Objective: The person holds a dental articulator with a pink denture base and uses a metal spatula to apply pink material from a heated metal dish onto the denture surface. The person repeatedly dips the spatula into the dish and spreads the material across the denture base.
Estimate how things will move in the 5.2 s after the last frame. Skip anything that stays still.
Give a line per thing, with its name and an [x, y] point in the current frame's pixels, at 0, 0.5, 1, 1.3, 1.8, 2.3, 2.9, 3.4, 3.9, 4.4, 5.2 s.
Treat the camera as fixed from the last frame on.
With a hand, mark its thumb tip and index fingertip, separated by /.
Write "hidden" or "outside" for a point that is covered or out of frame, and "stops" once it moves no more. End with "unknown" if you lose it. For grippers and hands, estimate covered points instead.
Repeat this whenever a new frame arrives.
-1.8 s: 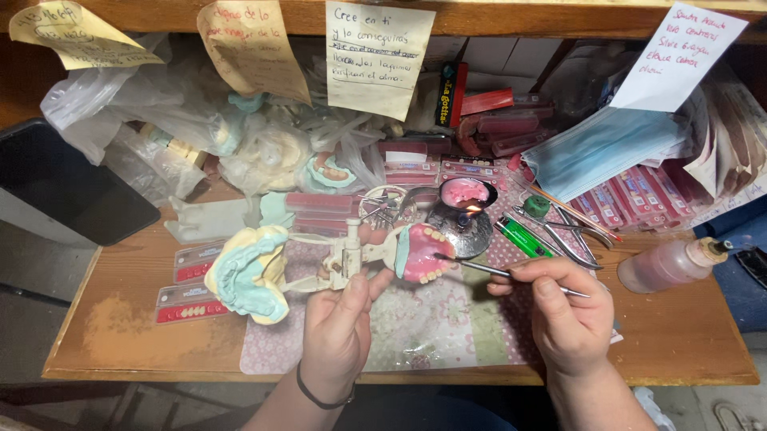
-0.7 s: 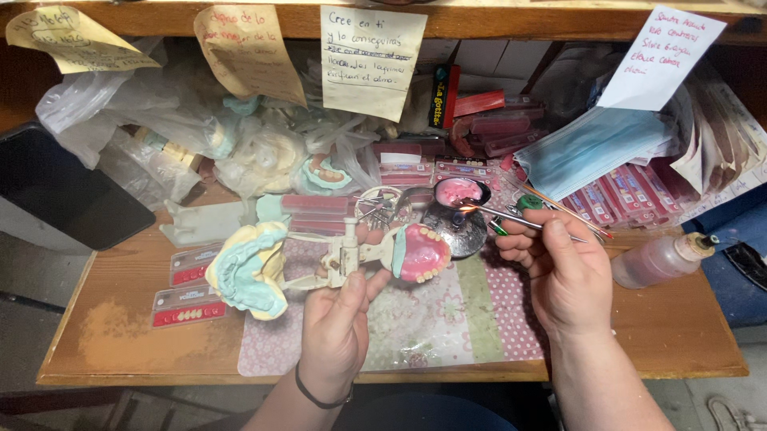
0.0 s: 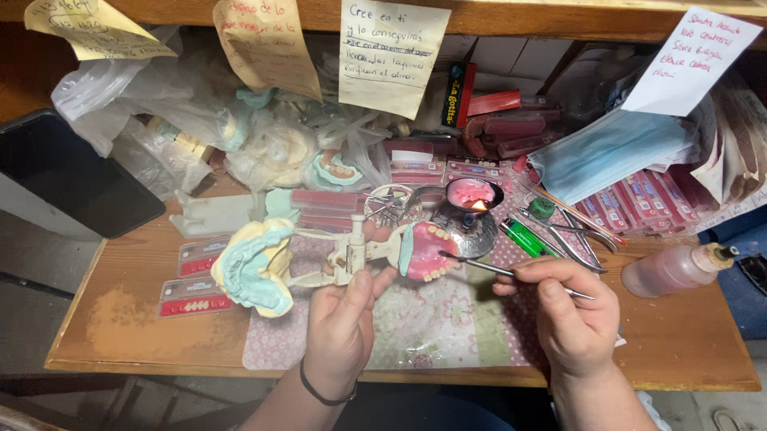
white dental articulator with pink denture and casts: [354, 251] [352, 250] [352, 249] [352, 249] [352, 250] [351, 249] [393, 204] [399, 207] [397, 207] stops
thin metal wax spatula: [515, 275] [511, 284] [494, 291] [493, 293] [511, 282] [545, 266] [554, 224] [563, 242] [520, 273] [557, 241] [558, 233]
left hand: [366, 272]/[375, 235] [363, 271]/[366, 231] [363, 269]/[370, 228] [362, 269]/[369, 227] [363, 270]/[366, 227] [362, 268]/[368, 227] [410, 219]/[424, 235] [407, 217]/[418, 235] [403, 221]/[417, 241] [402, 222]/[416, 240] [405, 216]/[407, 240]
right hand: [544, 284]/[523, 277] [538, 297]/[515, 286] [515, 308]/[493, 292] [514, 311]/[491, 295] [534, 291]/[515, 283] [578, 277]/[555, 265] [586, 225]/[561, 217] [598, 245]/[567, 234] [552, 280]/[528, 274] [586, 242]/[561, 237] [592, 236]/[562, 225]

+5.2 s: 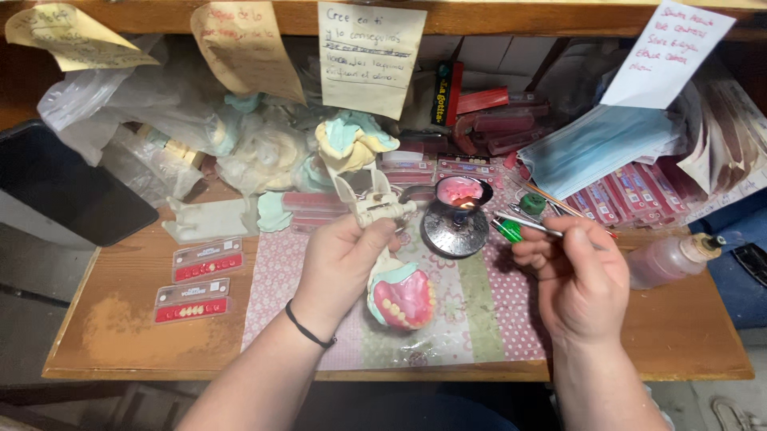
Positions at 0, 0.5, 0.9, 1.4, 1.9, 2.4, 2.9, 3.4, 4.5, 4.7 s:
white dental articulator with pink denture and casts: [380, 210] [378, 207] [377, 209] [378, 208] [377, 210] [405, 193] [394, 197] stops
thin metal wax spatula: [545, 230] [491, 276] [494, 282] [501, 280] [565, 236] [544, 222] [546, 231] [494, 275] [512, 269] [526, 258]
left hand: [392, 217]/[396, 241] [390, 223]/[388, 242] [389, 223]/[384, 242] [391, 222]/[386, 241] [389, 223]/[377, 255] [428, 202]/[430, 216] [412, 215]/[418, 202] [413, 213]/[410, 221] [412, 214]/[420, 202] [411, 213]/[419, 202]
right hand: [579, 232]/[550, 221] [522, 284]/[503, 275] [518, 289]/[497, 281] [531, 283]/[509, 277] [603, 236]/[579, 233] [574, 219]/[549, 214] [581, 235]/[555, 229] [526, 277]/[505, 273] [548, 270]/[523, 266] [557, 258]/[533, 254]

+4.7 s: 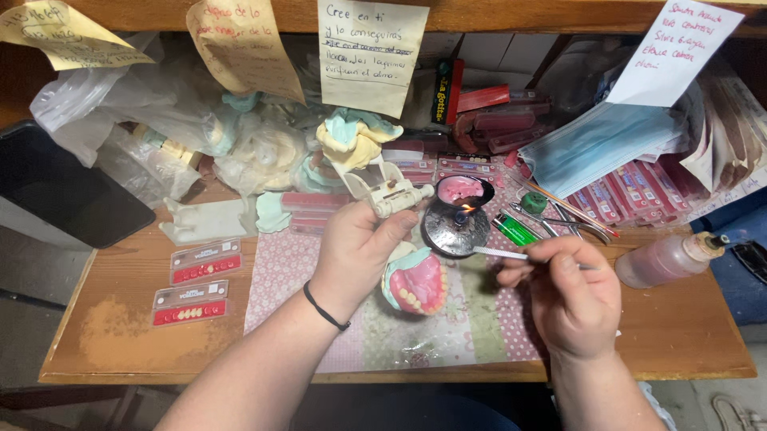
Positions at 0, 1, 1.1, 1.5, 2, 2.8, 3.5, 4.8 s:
thin metal wax spatula: [530, 257] [505, 275] [498, 281] [503, 280] [546, 222] [509, 294] [502, 302] [539, 230]
left hand: [413, 213]/[421, 202] [413, 213]/[366, 246] [413, 212]/[359, 246] [413, 210]/[364, 247] [413, 211]/[368, 245] [408, 211]/[371, 244] [400, 205]/[367, 237] [413, 216]/[416, 200]
right hand: [561, 257]/[537, 253] [544, 274]/[520, 269] [532, 279]/[510, 278] [535, 281]/[513, 279] [574, 219]/[551, 218] [542, 298]/[516, 294] [539, 316]/[509, 308] [561, 226]/[540, 223]

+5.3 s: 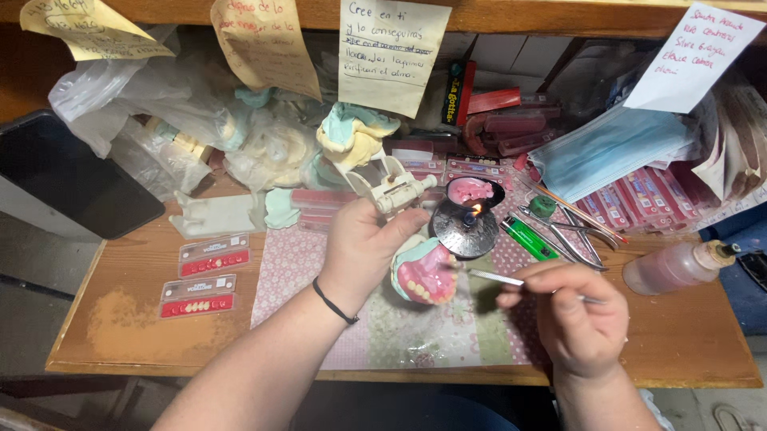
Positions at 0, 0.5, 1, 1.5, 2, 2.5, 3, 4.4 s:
white dental articulator with pink denture and casts: [398, 192] [398, 191] [390, 188] [382, 186] [381, 185] [379, 200] [360, 253] [358, 253]
thin metal wax spatula: [525, 284] [505, 291] [514, 304] [505, 315] [503, 316] [554, 232] [556, 255] [533, 302]
left hand: [426, 214]/[424, 198] [426, 213]/[427, 196] [418, 210]/[417, 192] [412, 204]/[414, 180] [411, 203]/[412, 187] [398, 226]/[414, 226] [392, 269]/[406, 247] [389, 269]/[397, 243]
right hand: [559, 296]/[534, 286] [537, 310]/[512, 295] [553, 322]/[522, 311] [542, 346]/[510, 321] [542, 353]/[508, 324] [581, 232]/[557, 228] [594, 265]/[568, 257] [568, 320]/[542, 305]

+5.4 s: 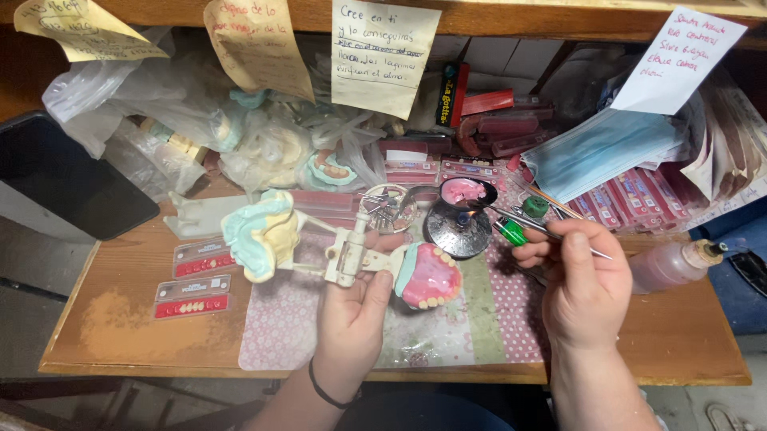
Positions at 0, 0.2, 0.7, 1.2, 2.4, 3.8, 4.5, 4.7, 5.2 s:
white dental articulator with pink denture and casts: [349, 254] [348, 269] [346, 291] [345, 298] [357, 297] [357, 300] [355, 297] stops
thin metal wax spatula: [546, 231] [553, 254] [503, 303] [490, 307] [551, 259] [494, 299] [504, 287] [507, 285] [545, 230]
left hand: [387, 275]/[378, 235] [390, 277]/[392, 234] [391, 281]/[374, 280] [390, 280]/[371, 283] [399, 278]/[390, 279] [400, 277]/[387, 228] [399, 277]/[389, 278] stops
right hand: [575, 231]/[554, 230] [588, 265]/[565, 257] [537, 326]/[512, 308] [522, 328]/[498, 314] [586, 270]/[561, 257] [525, 321]/[497, 304] [531, 307]/[509, 291] [535, 307]/[513, 288] [569, 228]/[548, 226]

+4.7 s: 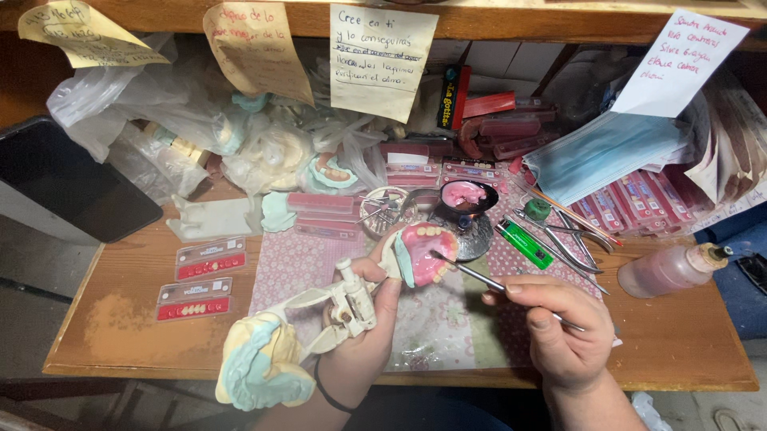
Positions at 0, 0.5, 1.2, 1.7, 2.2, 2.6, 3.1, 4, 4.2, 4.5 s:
thin metal wax spatula: [506, 291] [544, 235] [522, 280] [508, 296] [537, 277] [544, 238] [518, 284] [493, 298] [493, 301] [494, 291]
right hand: [533, 314]/[511, 294] [568, 233]/[547, 231] [558, 296]/[536, 283] [536, 314]/[514, 302] [566, 296]/[546, 282] [563, 236]/[542, 233] [550, 298]/[531, 284] [517, 319]/[495, 303] [515, 323]/[492, 304] [516, 312]/[497, 297]

